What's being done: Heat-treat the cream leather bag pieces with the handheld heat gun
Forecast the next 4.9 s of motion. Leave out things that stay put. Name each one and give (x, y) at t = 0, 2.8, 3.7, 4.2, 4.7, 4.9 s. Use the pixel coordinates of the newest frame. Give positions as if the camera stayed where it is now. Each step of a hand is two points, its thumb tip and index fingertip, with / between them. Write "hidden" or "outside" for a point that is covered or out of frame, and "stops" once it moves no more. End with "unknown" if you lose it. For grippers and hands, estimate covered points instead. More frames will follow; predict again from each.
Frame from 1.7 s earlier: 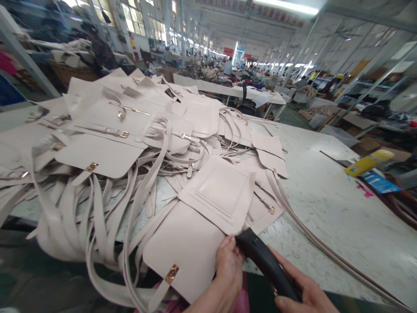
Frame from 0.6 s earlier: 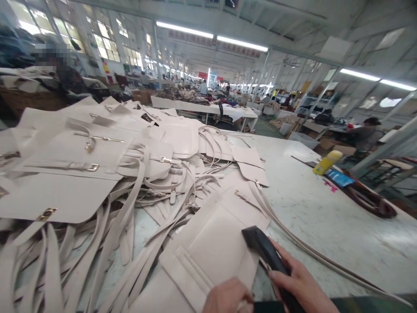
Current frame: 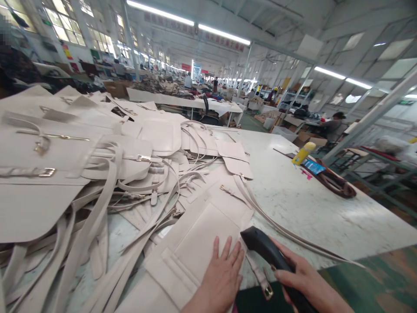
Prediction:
black handheld heat gun with hose: (268, 252) (243, 267) (270, 220) (268, 237) (266, 258) (253, 238)
cream leather bag piece: (186, 256) (154, 264) (85, 92) (147, 137) stops
cream leather bag piece: (217, 215) (217, 215) (217, 215) (219, 213) (239, 239) (239, 241)
left hand: (246, 278)/(249, 252) (187, 305)/(192, 298) (55, 20)/(48, 30) (200, 215)/(202, 198) (206, 268)/(212, 252) (216, 250)/(221, 233)
right hand: (272, 267)/(268, 237) (246, 294)/(244, 252) (251, 213)/(253, 197) unknown

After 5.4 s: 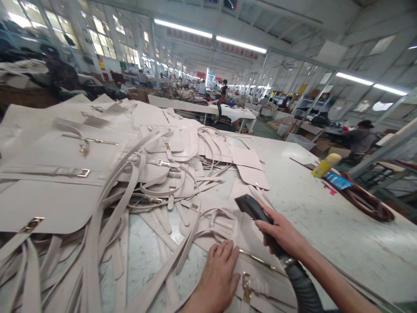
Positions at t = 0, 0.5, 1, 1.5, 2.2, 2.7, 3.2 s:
black handheld heat gun with hose: (259, 217) (260, 203) (242, 205) (268, 246) (246, 276) (256, 280) outside
cream leather bag piece: (257, 256) (254, 251) (253, 250) (252, 247) (263, 253) (266, 249) (272, 252)
left hand: (241, 275)/(242, 249) (225, 268)/(234, 247) (217, 253)/(228, 245) (217, 247)/(227, 244) (211, 243)/(224, 228) (212, 243)/(222, 227) (247, 257)/(256, 243)
right hand: (256, 223)/(253, 202) (256, 204)/(255, 190) (236, 203)/(233, 198) (274, 260)/(263, 228) (260, 309)/(242, 258) (263, 302)/(243, 256) outside/(374, 312)

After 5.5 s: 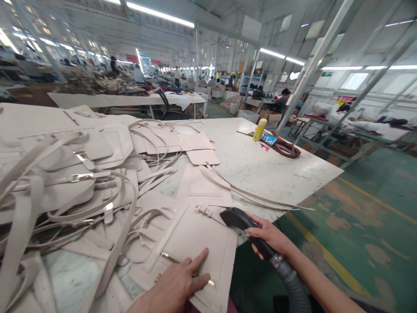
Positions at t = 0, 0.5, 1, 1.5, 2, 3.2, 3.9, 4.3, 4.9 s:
black handheld heat gun with hose: (245, 226) (284, 237) (269, 243) (235, 249) (239, 227) (222, 239) (225, 247) (191, 231) (185, 226)
cream leather bag piece: hidden (157, 192) (161, 235) (165, 271) (161, 275) (148, 282) (148, 281) (143, 281) (144, 288)
right hand: (250, 231)/(245, 211) (286, 241)/(284, 220) (274, 258)/(274, 229) (241, 268)/(238, 235) (240, 236)/(240, 213) (226, 253)/(227, 226) (230, 256)/(224, 229) (191, 237)/(183, 216) (184, 232)/(178, 212)

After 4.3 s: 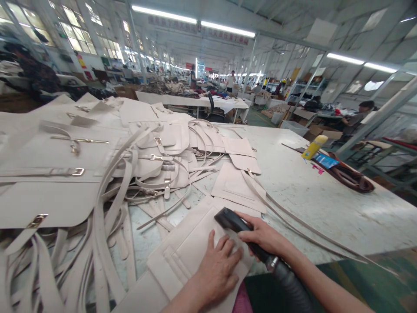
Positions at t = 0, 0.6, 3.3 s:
black handheld heat gun with hose: (240, 229) (236, 222) (218, 270)
cream leather bag piece: (192, 254) (191, 260) (167, 284)
left hand: (242, 279)/(246, 251) (239, 284)/(244, 254) outside/(101, 300)
right hand: (241, 235)/(232, 212) (237, 228)/(229, 207) (224, 298)/(221, 253)

